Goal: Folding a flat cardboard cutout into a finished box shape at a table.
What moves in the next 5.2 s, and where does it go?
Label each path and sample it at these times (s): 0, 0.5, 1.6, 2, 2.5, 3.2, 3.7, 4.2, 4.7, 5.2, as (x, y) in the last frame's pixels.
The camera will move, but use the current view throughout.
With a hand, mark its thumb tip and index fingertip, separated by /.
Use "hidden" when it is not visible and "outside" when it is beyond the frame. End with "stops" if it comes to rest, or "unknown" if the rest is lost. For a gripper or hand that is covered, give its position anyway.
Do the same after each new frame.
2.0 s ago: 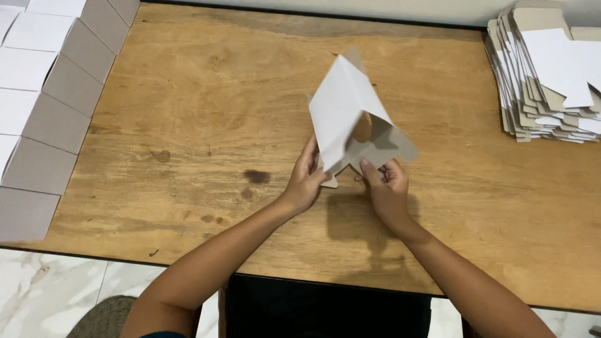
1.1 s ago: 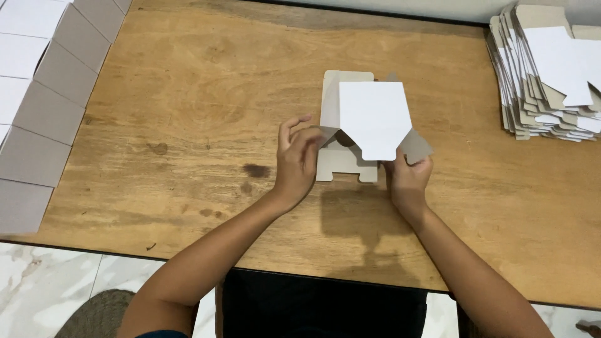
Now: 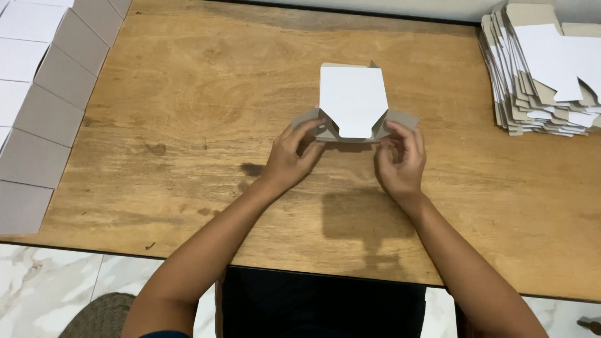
white cardboard box: (353, 106) (344, 114) (355, 114) (374, 122) (360, 134) (357, 134) (354, 130) (335, 121) (323, 118) (338, 114)
left hand: (321, 144)/(324, 122) (319, 136)/(311, 116) (326, 140)/(322, 142) (337, 160)/(306, 143) (330, 151)/(336, 163) (340, 159)/(342, 152) (335, 156)/(338, 144) (336, 152)/(330, 136) (336, 161)/(327, 131) (325, 149)/(317, 120)
right hand: (385, 144)/(388, 123) (367, 148)/(382, 150) (366, 148)/(381, 145) (375, 143)/(381, 135) (366, 156)/(369, 148) (358, 156)/(353, 153) (355, 160)/(345, 161) (344, 168)/(343, 159) (356, 163)/(392, 129) (377, 146)/(376, 153)

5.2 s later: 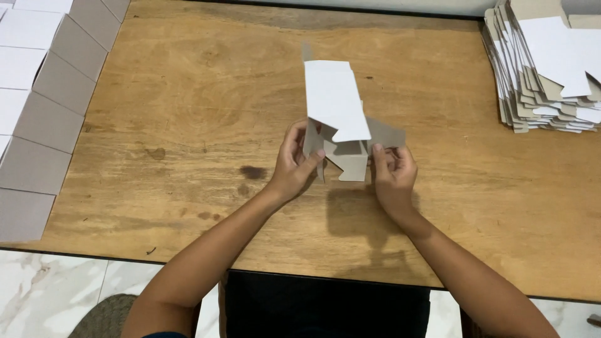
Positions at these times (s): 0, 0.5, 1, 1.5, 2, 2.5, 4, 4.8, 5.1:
white cardboard box: (336, 115) (354, 107) (360, 109) (353, 112) (314, 112) (341, 115) (354, 117) (343, 113) (334, 115)
left hand: (324, 151)/(315, 122) (316, 145)/(328, 127) (338, 160)/(326, 117) (338, 149)/(334, 147) (336, 147)/(340, 148) (338, 154)/(346, 168) (339, 168)/(317, 123) (341, 185)/(327, 129) (342, 173)/(324, 140)
right hand: (377, 147)/(377, 154) (376, 152)/(383, 142) (356, 146)/(378, 144) (341, 160)/(361, 158) (345, 163)/(359, 147) (348, 154)/(345, 172) (378, 150)/(384, 149) (384, 147)/(406, 133) (381, 149)/(392, 156)

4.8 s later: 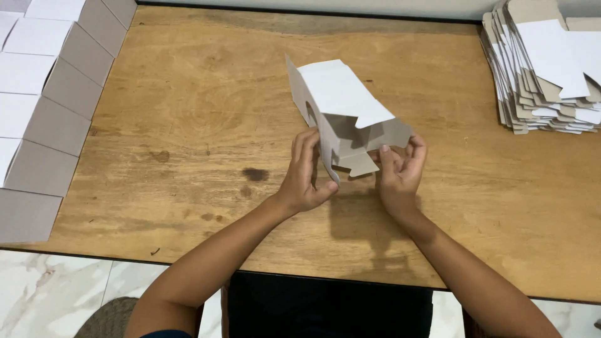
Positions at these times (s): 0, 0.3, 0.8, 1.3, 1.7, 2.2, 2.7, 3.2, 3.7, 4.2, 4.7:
white cardboard box: (343, 115) (335, 117) (343, 117) (337, 118) (333, 120) (337, 119) (322, 118) (332, 121) stops
left hand: (341, 185)/(327, 131) (342, 174)/(325, 141) (347, 175)/(328, 147) (338, 160)/(316, 154) (332, 161)/(322, 151) (327, 153)/(326, 151) (322, 155)/(316, 152) (336, 168)/(322, 158) (335, 165)/(323, 156) (335, 169)/(322, 159) (338, 169)/(322, 159)
right hand: (384, 148)/(405, 134) (381, 150)/(391, 157) (363, 158)/(364, 148) (360, 159)/(378, 147) (357, 172)/(361, 155) (357, 175)/(371, 151) (361, 169)/(369, 138) (356, 177)/(359, 167) (354, 182)/(352, 174) (355, 168)/(365, 162) (349, 166)/(366, 173)

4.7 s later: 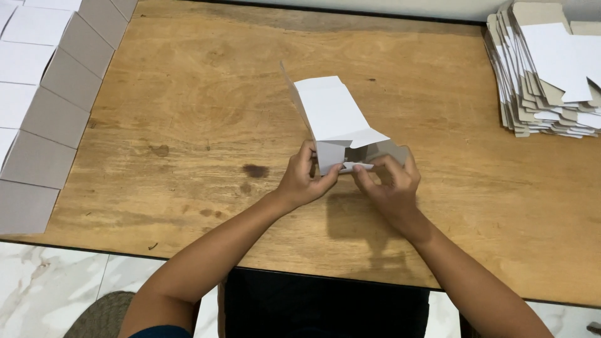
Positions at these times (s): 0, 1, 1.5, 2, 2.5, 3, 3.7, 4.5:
left hand: (341, 167)/(325, 156) (341, 170)/(328, 160) (342, 171)/(329, 161) (342, 171)/(329, 161) (341, 168)/(329, 158) (342, 167)/(330, 159) (341, 170)/(334, 166) (345, 173)/(335, 172)
right hand: (352, 163)/(369, 171) (353, 163)/(372, 172) (353, 165)/(373, 176) (356, 163)/(372, 171) (359, 163)/(369, 170) (357, 161)/(367, 168) (362, 162)/(367, 165) (355, 165)/(372, 156)

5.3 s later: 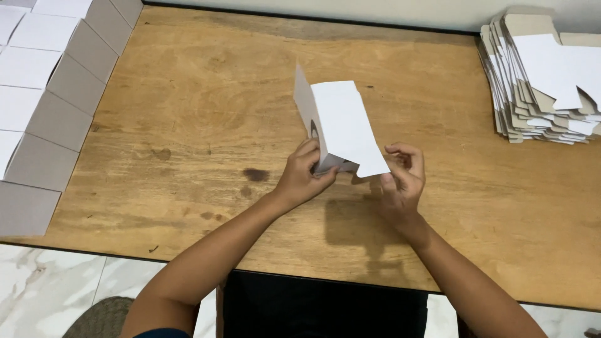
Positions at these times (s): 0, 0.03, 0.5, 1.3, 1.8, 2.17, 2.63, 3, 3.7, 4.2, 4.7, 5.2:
left hand: (340, 167)/(332, 164) (339, 168)/(332, 165) (339, 170)/(330, 138) (339, 163)/(333, 140) (341, 166)/(332, 145) (344, 171)/(337, 146) (337, 164)/(327, 139) (339, 167)/(330, 144) (338, 158)/(336, 143) (341, 167)/(337, 155) (337, 162)/(337, 157) (340, 167)/(342, 159)
right hand: (383, 171)/(375, 165) (385, 171)/(374, 166) (352, 168)/(367, 172) (356, 164)/(377, 169) (358, 164)/(372, 165) (357, 167)/(376, 178) (361, 163)/(360, 163) (366, 162)/(363, 166) (358, 180)/(363, 155) (344, 186)/(361, 158) (346, 181)/(370, 148) (345, 177)/(367, 154)

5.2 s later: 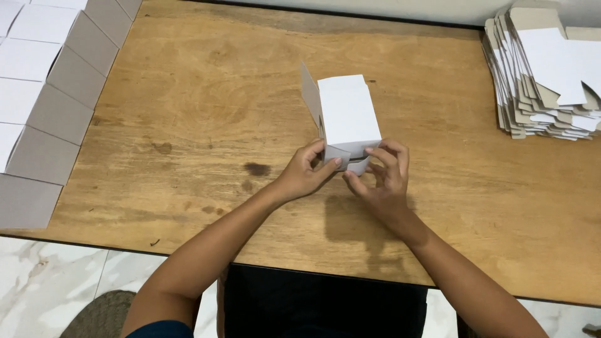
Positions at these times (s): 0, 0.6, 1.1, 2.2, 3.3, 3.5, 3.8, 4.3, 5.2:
white cardboard box: (347, 120) (348, 121) (346, 123) (348, 124) (342, 125) (343, 126) (345, 125) (360, 150) (363, 149)
left hand: (341, 162)/(343, 154) (348, 170)/(346, 153) (347, 168)/(345, 151) (349, 171)/(347, 155) (345, 169)/(340, 140) (344, 168)/(339, 141) (338, 172)/(329, 129) (349, 190)/(340, 163) (342, 171)/(341, 136)
right hand: (346, 172)/(369, 149) (348, 169)/(369, 157) (351, 168)/(368, 159) (354, 167)/(367, 159) (352, 166)/(371, 151) (353, 166)/(373, 143) (346, 171)/(366, 164) (355, 186)/(383, 166) (353, 174)/(385, 136)

